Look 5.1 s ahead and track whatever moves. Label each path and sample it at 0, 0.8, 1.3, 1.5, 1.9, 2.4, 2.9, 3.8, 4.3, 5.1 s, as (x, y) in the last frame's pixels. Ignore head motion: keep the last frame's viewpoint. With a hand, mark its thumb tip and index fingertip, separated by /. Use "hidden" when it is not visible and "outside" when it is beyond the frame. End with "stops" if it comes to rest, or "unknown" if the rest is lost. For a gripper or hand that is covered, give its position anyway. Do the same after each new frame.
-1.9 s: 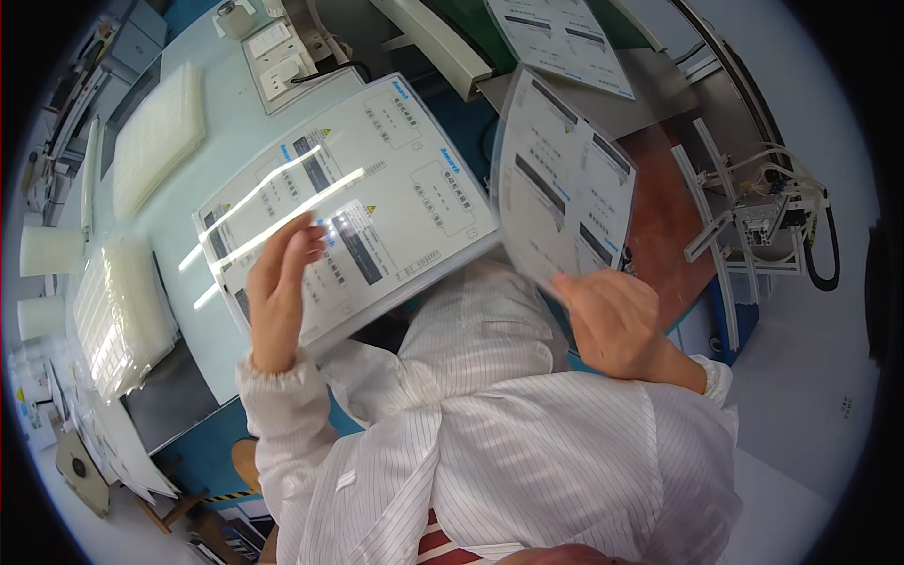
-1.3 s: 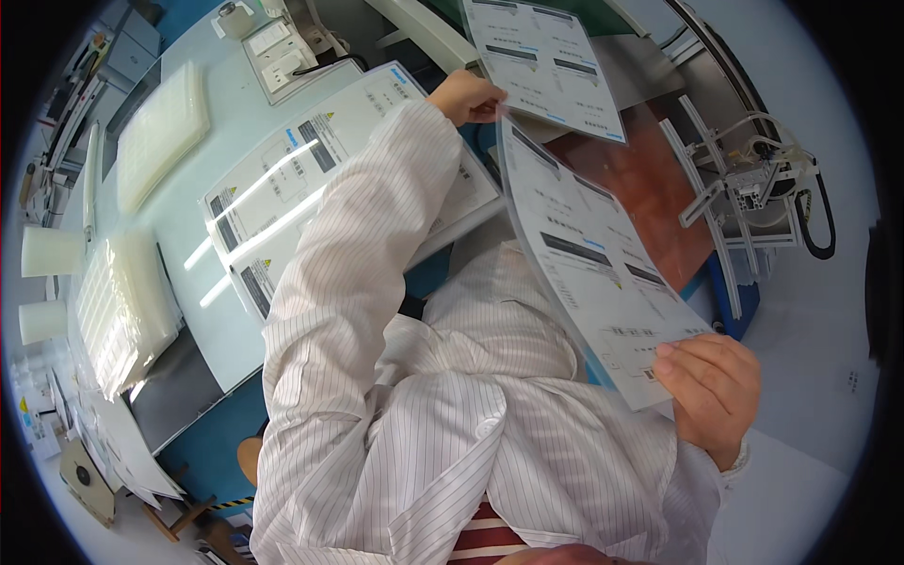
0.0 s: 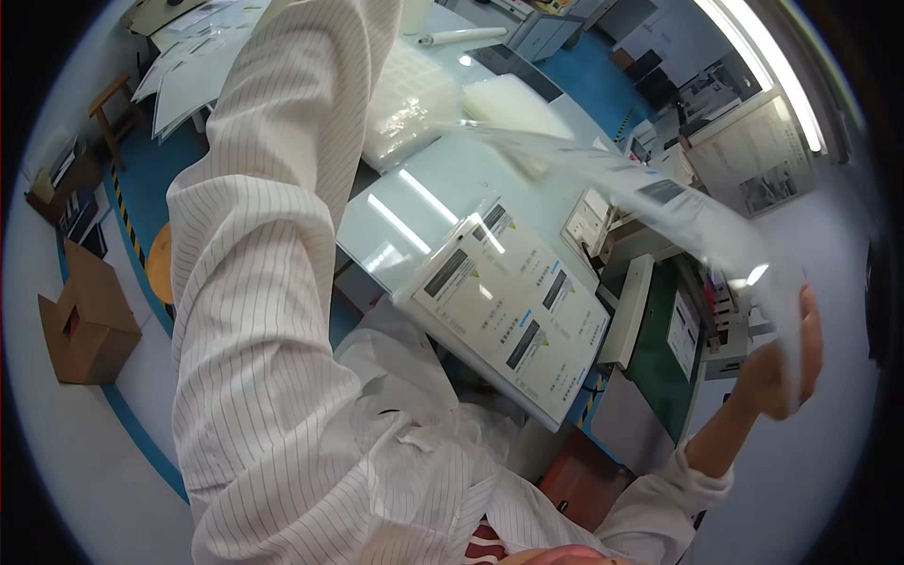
glossy printed label sheet: (678, 205) (480, 335) (480, 325) (483, 321) (484, 323) (491, 322) (491, 322) (491, 322) hidden hidden
glossy printed label sheet: (684, 333) (684, 333) (684, 333) (684, 333) (684, 333) (684, 333) (668, 410) (641, 377) (494, 321) (495, 324)
left hand: outside (416, 212)/(383, 228) (402, 285)/(383, 287) (395, 277)/(377, 282) (394, 279)/(374, 281) (407, 261)/(399, 236) (405, 260)/(393, 234) (420, 265)/(417, 245) (400, 239)/(413, 268) (403, 273)/(395, 261)
right hand: (790, 322)/(799, 315) (567, 407)/(573, 395) (566, 413)/(570, 401) (562, 418)/(570, 406) (560, 420)/(566, 406) (626, 427)/(638, 421) (635, 423)/(650, 426) (606, 433)/(613, 414) (553, 431)/(546, 414) (539, 437)/(540, 413)

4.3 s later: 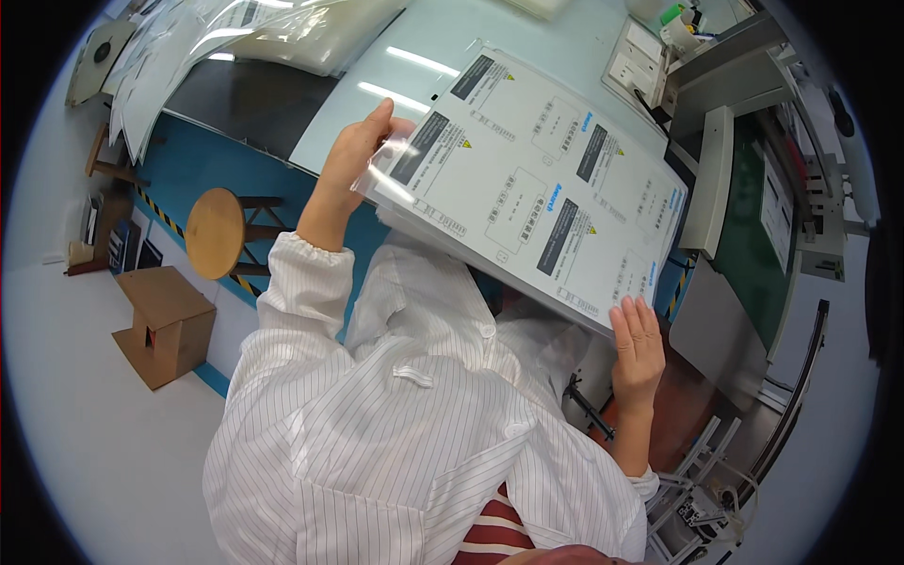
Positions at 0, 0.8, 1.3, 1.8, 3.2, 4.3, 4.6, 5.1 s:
glossy printed label sheet: (775, 209) (775, 209) (775, 209) (767, 286) (732, 331) (532, 182) (534, 185) (519, 177)
left hand: (387, 102)/(418, 134) (413, 145)/(403, 134) (411, 133)/(404, 113) (406, 134)/(394, 115) (431, 140)/(419, 117) (400, 172)/(393, 179) (392, 180)/(376, 191) (336, 0)/(376, 15)
right hand: (627, 331)/(617, 308) (609, 338)/(610, 307) (708, 306)/(727, 302) (732, 302)/(744, 305) (671, 363)/(695, 348) (617, 331)/(604, 306) (615, 332)/(600, 305) (603, 329)/(602, 303)

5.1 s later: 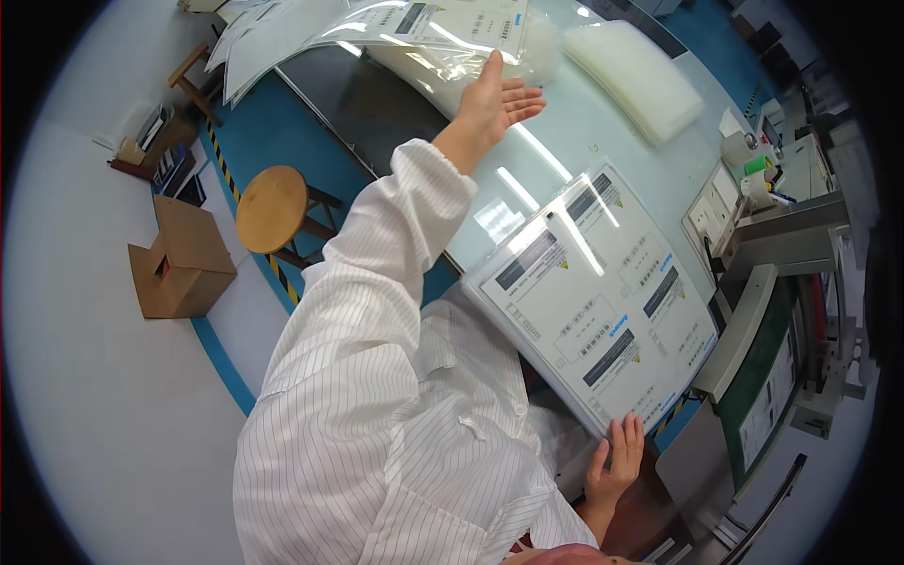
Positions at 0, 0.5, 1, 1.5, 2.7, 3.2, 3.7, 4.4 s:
glossy printed label sheet: (424, 23) (414, 27) (431, 39) (419, 46) (413, 50) hidden hidden hidden
glossy printed label sheet: (768, 403) (768, 403) (768, 403) (768, 403) (721, 467) (701, 467) (724, 441) (613, 301)
left hand: (501, 57)/(525, 86) (510, 66)/(527, 72) (523, 75)/(530, 78) (517, 71)/(529, 80) (533, 82)/(538, 78) (524, 83)/(531, 87) (540, 77)/(541, 78) (561, 117)/(569, 114)
right hand: (611, 443)/(619, 422) (608, 444)/(619, 423) (608, 444)/(621, 423) (613, 442)/(621, 420) (705, 468)/(712, 474) (651, 489)/(681, 483) (704, 491)/(719, 477) (614, 438)/(610, 409)

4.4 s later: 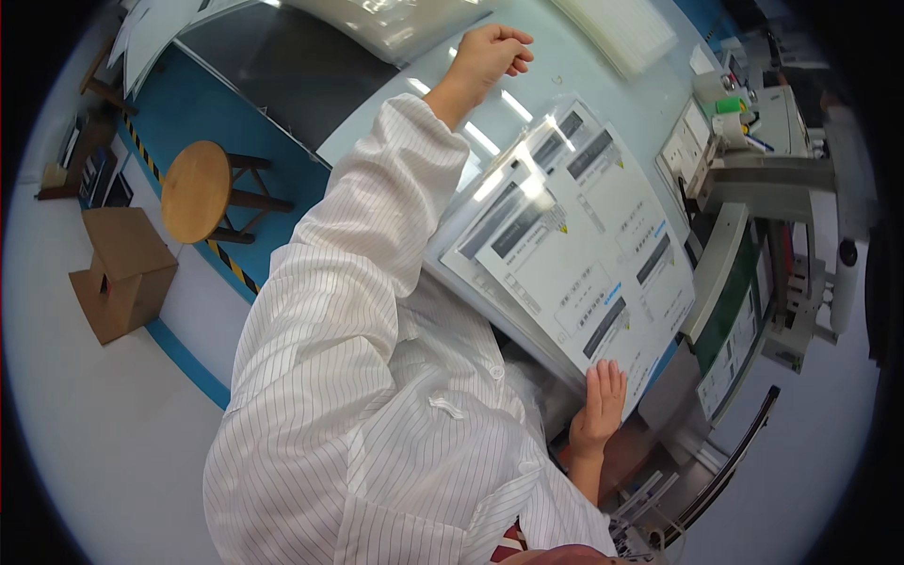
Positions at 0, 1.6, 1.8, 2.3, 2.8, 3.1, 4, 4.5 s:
glossy printed label sheet: hidden hidden hidden outside outside outside outside (417, 43)
glossy printed label sheet: (590, 254) (569, 254) (569, 254) (569, 254) hidden hidden hidden hidden
glossy printed label sheet: (729, 356) (710, 412) (708, 408) (703, 351) (593, 256) stops
left hand: (521, 47)/(529, 43) (545, 105)/(552, 81) (537, 101)/(548, 77) (554, 116)/(560, 92) (556, 121)/(564, 93) (552, 127)/(559, 91) (475, 30)/(489, 40) (544, 178)/(563, 187)
right hand: (600, 394)/(594, 367) (652, 429)/(676, 422) (659, 434)/(676, 427) (645, 422)/(660, 402) (613, 393)/(610, 370) (615, 395)/(612, 368) (594, 391)/(613, 367) (628, 360)/(630, 333)

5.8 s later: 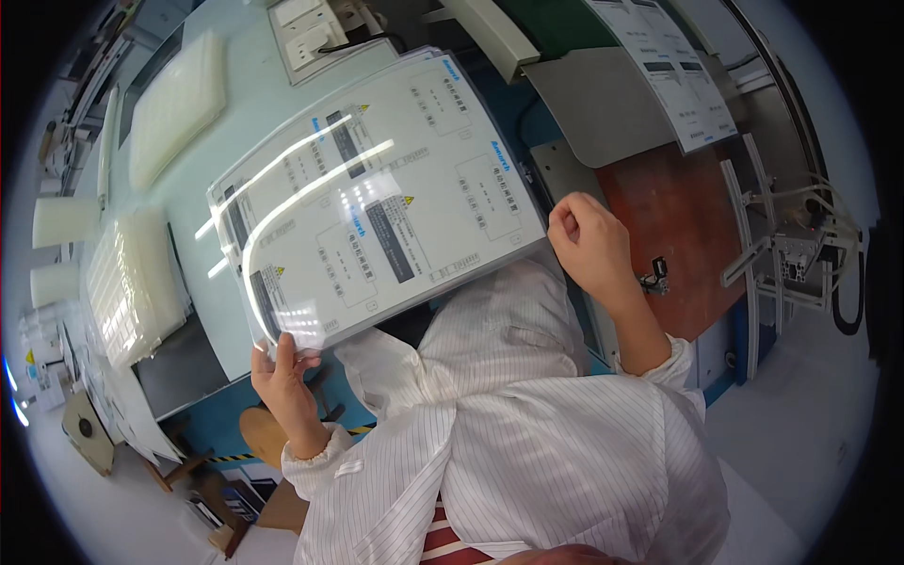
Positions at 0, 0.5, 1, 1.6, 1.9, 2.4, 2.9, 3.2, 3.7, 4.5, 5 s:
glossy printed label sheet: (667, 68) (679, 79) (659, 91) (371, 219) (360, 208) (355, 206) (363, 203) (368, 208) (387, 195) (387, 195) hidden
glossy printed label sheet: hidden hidden hidden hidden (585, 2) (585, 2) (585, 2) (585, 2) (585, 2) (625, 76) (378, 198)
left hand: (282, 337)/(283, 328) (278, 336)/(274, 330) (281, 332)/(262, 326) (218, 332)/(251, 306) (264, 332)/(257, 318) (276, 331)/(261, 315) (272, 326)/(259, 311) (244, 276)/(230, 260) (249, 156)/(248, 146) (246, 155)/(248, 144) (223, 224)/(224, 202)
right hand: (564, 215)/(568, 216) (676, 134)/(681, 112) (669, 132)/(656, 100) (524, 240)/(501, 227) (526, 226)/(494, 216) (530, 240)/(494, 221) (515, 201)/(520, 155) (512, 202)/(521, 155) (653, 126)/(653, 99) (644, 142)/(631, 113) (529, 242)/(499, 226)

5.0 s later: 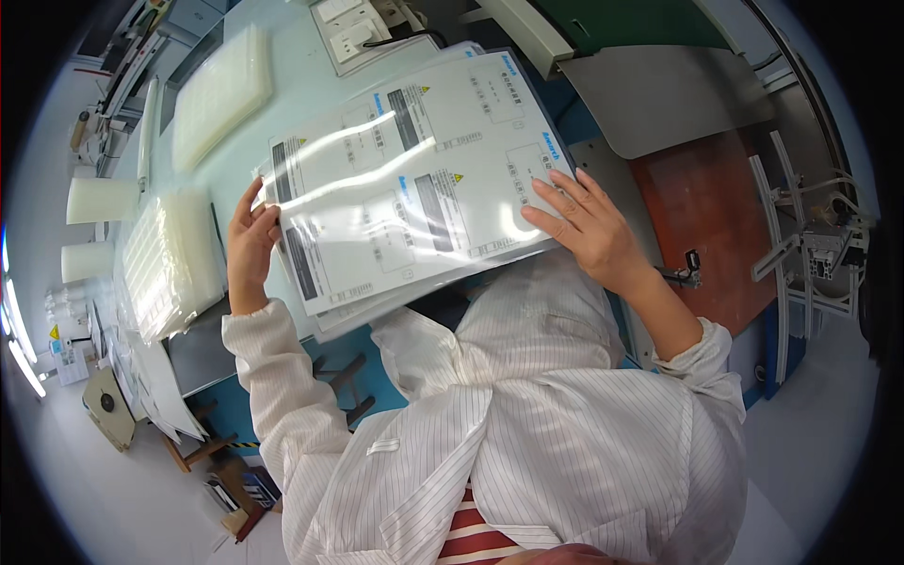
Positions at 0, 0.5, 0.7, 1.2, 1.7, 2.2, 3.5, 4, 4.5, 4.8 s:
glossy printed label sheet: hidden outside outside outside outside (659, 10) (197, 310) (276, 289) (292, 284) (306, 263)
left hand: (265, 203)/(267, 183) (277, 231)/(263, 216) (278, 232)/(265, 218) (283, 255)/(282, 241) (278, 262)/(278, 249) (276, 261)/(276, 250) (248, 268)/(257, 249) (290, 258)/(283, 243) (295, 252)/(278, 241) (294, 258)/(289, 245)
right hand: (560, 226)/(532, 209) (544, 233)/(524, 189) (543, 230)/(529, 182) (555, 155)/(540, 137) (658, 84)/(672, 68) (662, 66)/(678, 54) (580, 194)/(542, 172) (570, 219)/(523, 209) (563, 229)/(523, 209) (561, 164)/(551, 142)

